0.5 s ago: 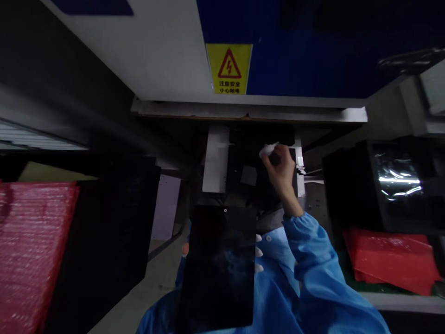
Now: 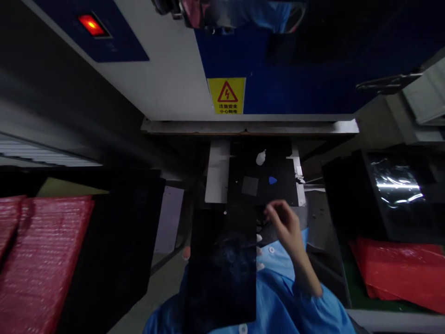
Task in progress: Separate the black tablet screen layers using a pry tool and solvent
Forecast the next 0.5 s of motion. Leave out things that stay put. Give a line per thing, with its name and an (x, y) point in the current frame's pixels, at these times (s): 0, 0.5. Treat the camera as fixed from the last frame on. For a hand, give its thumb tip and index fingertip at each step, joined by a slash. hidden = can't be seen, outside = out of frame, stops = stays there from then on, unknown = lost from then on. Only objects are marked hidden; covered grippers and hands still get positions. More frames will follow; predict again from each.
right hand: (267, 204)/(266, 208) (277, 267)/(273, 274)

